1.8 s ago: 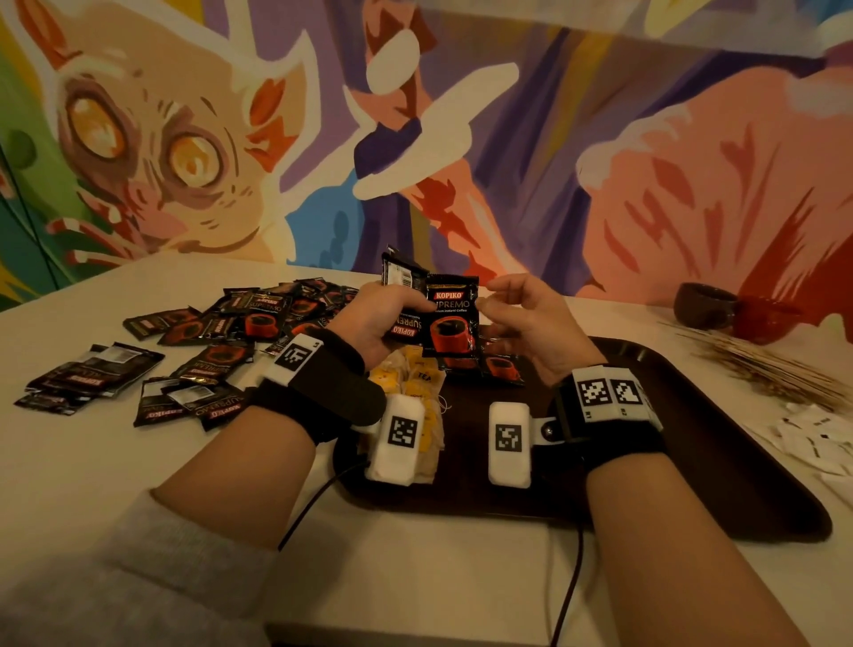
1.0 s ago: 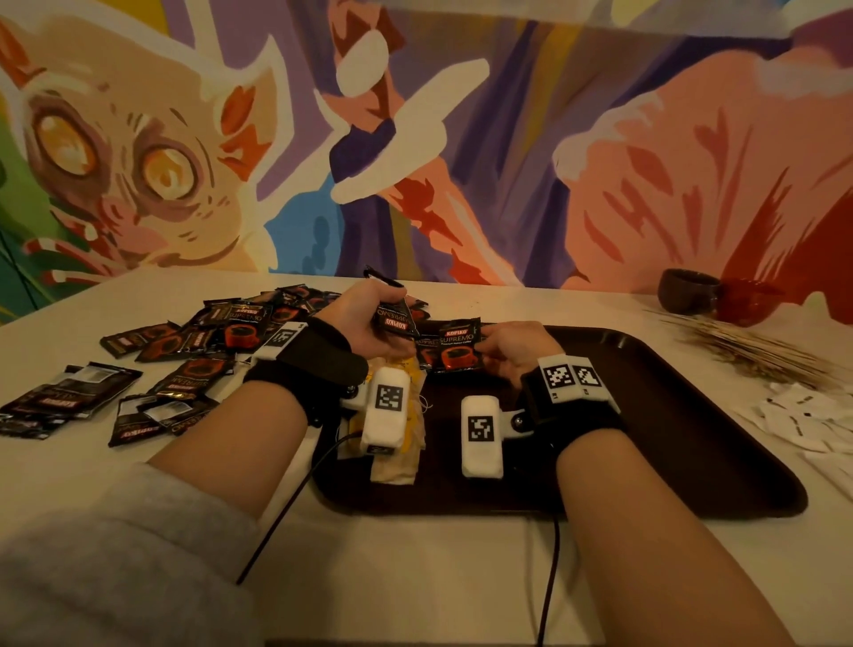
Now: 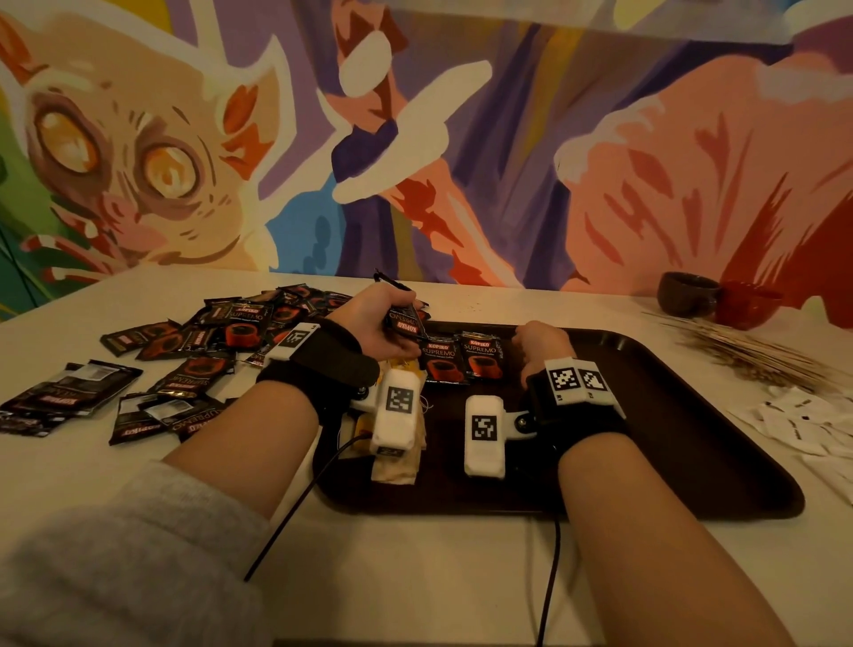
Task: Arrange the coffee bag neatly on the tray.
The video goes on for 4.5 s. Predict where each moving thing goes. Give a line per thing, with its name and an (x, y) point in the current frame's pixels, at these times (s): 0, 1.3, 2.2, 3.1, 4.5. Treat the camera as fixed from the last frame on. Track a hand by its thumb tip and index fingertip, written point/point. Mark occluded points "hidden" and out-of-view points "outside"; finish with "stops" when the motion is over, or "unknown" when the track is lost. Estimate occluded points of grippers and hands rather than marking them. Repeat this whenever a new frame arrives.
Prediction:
black coffee sachet: hidden (431, 289) (448, 297) (488, 358) (479, 369)
small bunch of black coffee sachets: (403, 311) (410, 286) (401, 288) (421, 327) (404, 293)
left hand: (416, 300)/(427, 305) (442, 278)/(454, 278) (439, 301)/(443, 287) (434, 282)/(448, 316) (449, 299)/(449, 298)
right hand: (504, 342)/(514, 338) (464, 306)/(459, 299) (481, 295)/(481, 277) (512, 354)/(510, 346) (466, 328)/(465, 314)

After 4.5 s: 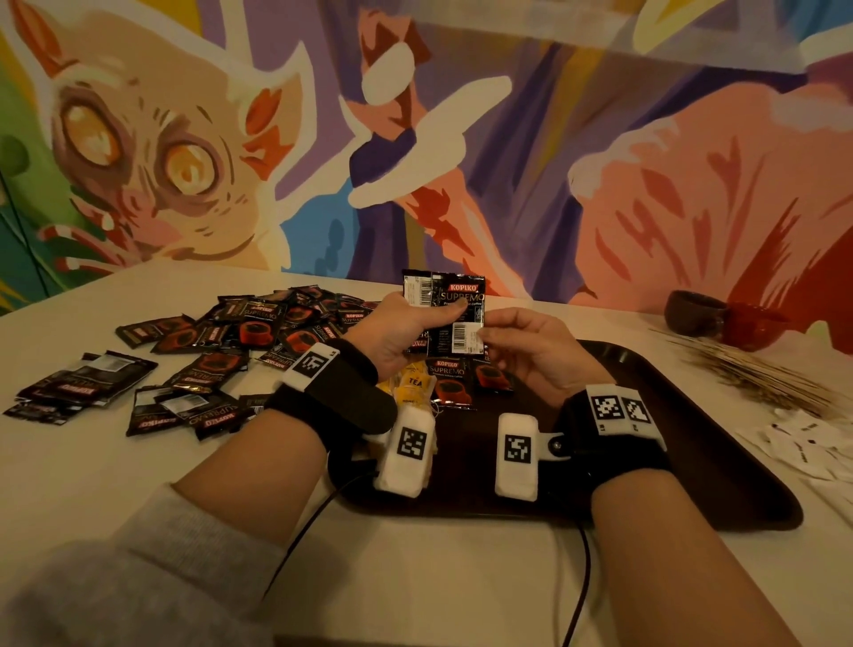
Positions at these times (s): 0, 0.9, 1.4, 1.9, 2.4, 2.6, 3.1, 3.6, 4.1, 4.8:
black coffee sachet: (460, 317) (475, 324) (491, 343) (475, 379) (460, 366) (465, 361) (463, 372) (448, 369) stops
small bunch of black coffee sachets: (421, 299) (427, 303) (406, 309) (411, 324) (410, 324) (409, 322) (408, 324) (408, 323) (405, 307) (447, 310)
left hand: (466, 308)/(465, 307) (461, 318)/(465, 305) (428, 301)/(432, 307) (432, 317)/(438, 323) (430, 313)/(441, 317) (427, 311)/(437, 315) (426, 313)/(433, 316) (422, 309)/(433, 316) (414, 289)/(433, 299) (444, 290)/(460, 302)
right hand: (481, 336)/(481, 323) (503, 289)/(475, 307) (496, 353)/(489, 344) (489, 397)/(485, 391) (479, 370)/(473, 366) (492, 368)/(483, 358) (486, 395)/(487, 375) (467, 385)/(471, 369) (462, 338)/(470, 341) (488, 314)/(476, 302)

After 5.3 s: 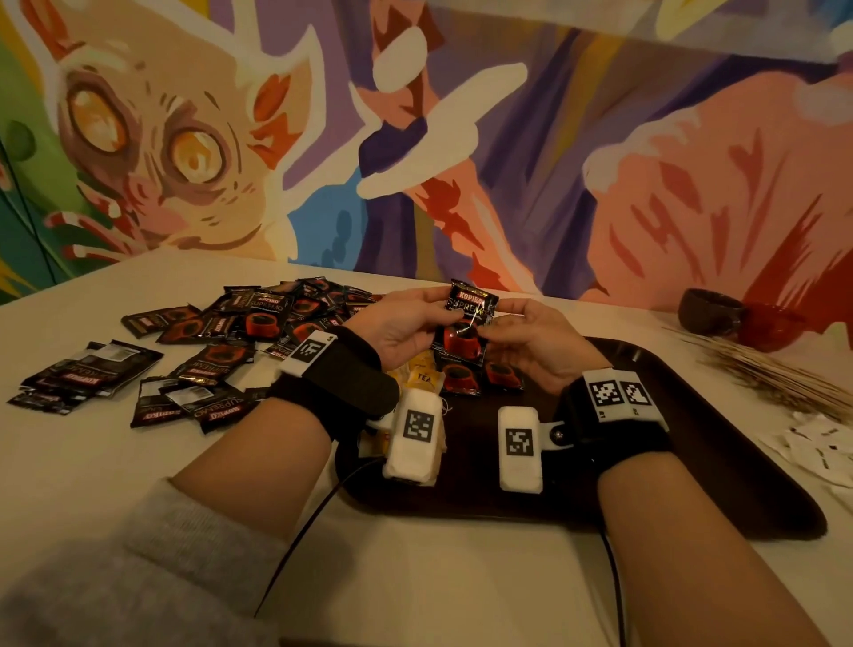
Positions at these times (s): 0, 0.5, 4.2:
small bunch of black coffee sachets: (467, 320) (506, 366) hidden
thick bunch of black coffee sachets: (88, 374) (88, 374) (258, 374)
left hand: (461, 314)/(475, 297) (455, 324)/(455, 324) (265, 350)/(255, 354)
right hand: (477, 330)/(483, 306) (519, 367)/(518, 364) (272, 354)/(288, 352)

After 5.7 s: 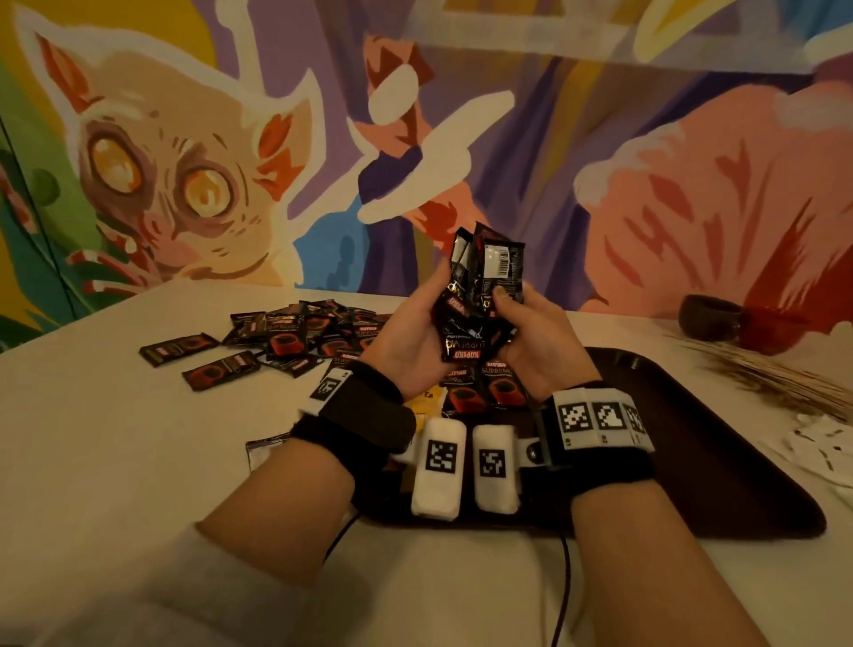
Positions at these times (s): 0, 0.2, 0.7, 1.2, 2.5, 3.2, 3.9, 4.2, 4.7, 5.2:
thick bunch of black coffee sachets: (478, 293) (472, 299) (465, 300) (460, 293) (468, 299) (433, 302) (431, 303) (439, 302) (434, 303) (434, 329)
left hand: (451, 260)/(497, 271) (457, 276)/(484, 278) (427, 261)/(481, 279) (435, 257)/(464, 274) (450, 278)/(460, 276) (449, 277)/(473, 278) (445, 252)/(467, 264) (433, 252)/(467, 263) (443, 300)/(458, 296) (446, 299)/(457, 303)
right hand: (491, 292)/(478, 276) (489, 300)/(485, 271) (478, 309)/(473, 277) (480, 307)/(473, 277) (493, 305)/(488, 274) (441, 306)/(432, 265) (412, 356)/(413, 242) (429, 353)/(428, 235) (410, 331)/(430, 234) (482, 318)/(477, 301)

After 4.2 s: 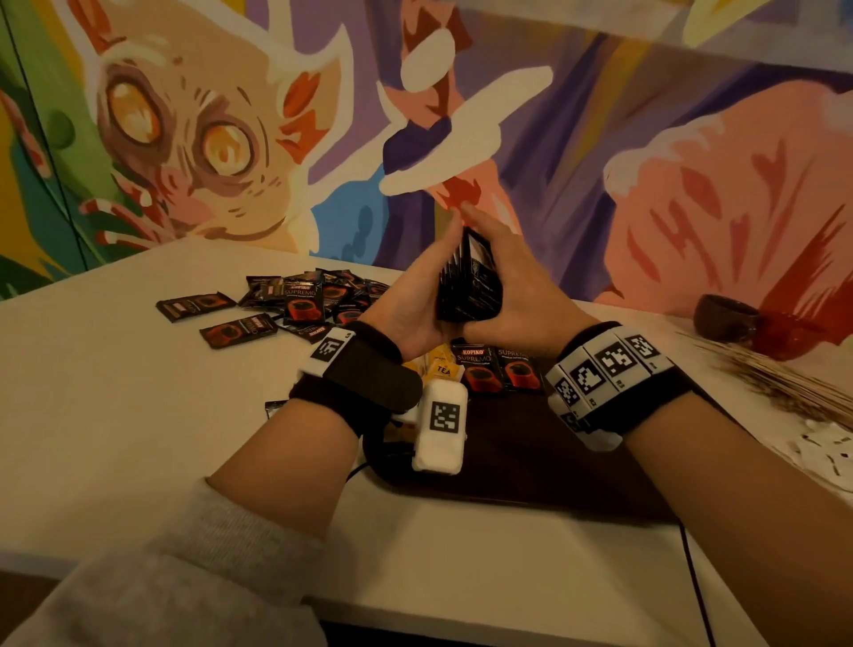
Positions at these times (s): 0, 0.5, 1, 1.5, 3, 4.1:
thick bunch of black coffee sachets: (469, 277) (464, 278) (460, 306) (450, 309) (468, 305) (468, 308)
black coffee sachet: hidden hidden (489, 288) (530, 363) (530, 372) (530, 372)
black coffee sachet: hidden hidden hidden hidden (499, 296) (541, 320)
left hand: (470, 225)/(499, 240) (472, 276)/(488, 274) (475, 276)/(485, 281) (473, 295)/(478, 299) (500, 299)/(508, 295) (497, 283)/(511, 299)
right hand: (454, 328)/(464, 208) (441, 304)/(466, 207) (509, 298)/(508, 280) (539, 350)/(535, 346) (530, 300)/(519, 299) (533, 303)/(534, 263)

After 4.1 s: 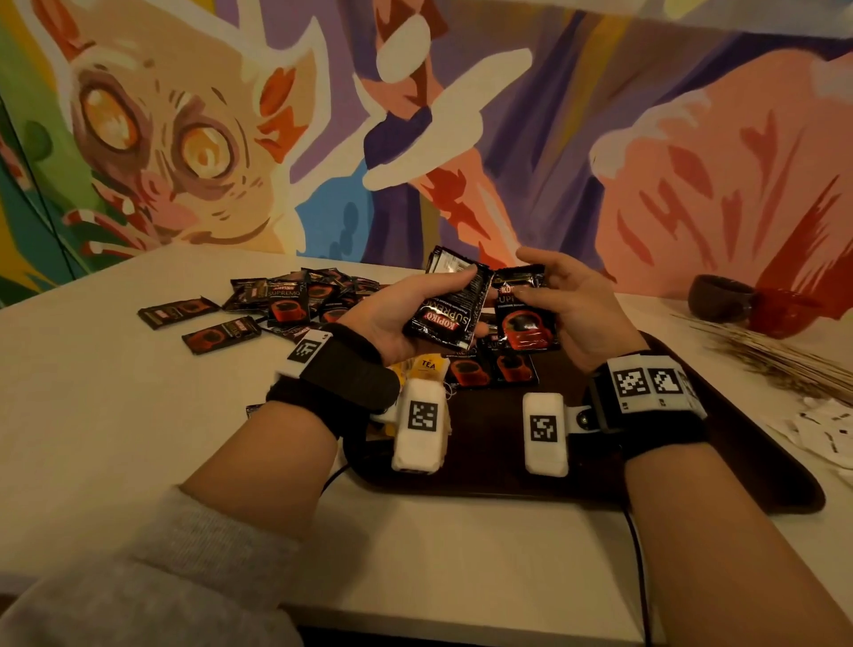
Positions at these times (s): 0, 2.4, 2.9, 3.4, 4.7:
thick bunch of black coffee sachets: (448, 300) (441, 319) (441, 305) (442, 301) (429, 298)
black coffee sachet: (522, 308) hidden (503, 358) stops
black coffee sachet: hidden hidden hidden (476, 270) (513, 303)
left hand: (475, 272)/(491, 288) (459, 294)/(470, 304) (460, 278)/(473, 291) (452, 246)/(485, 277) (453, 279)/(460, 283)

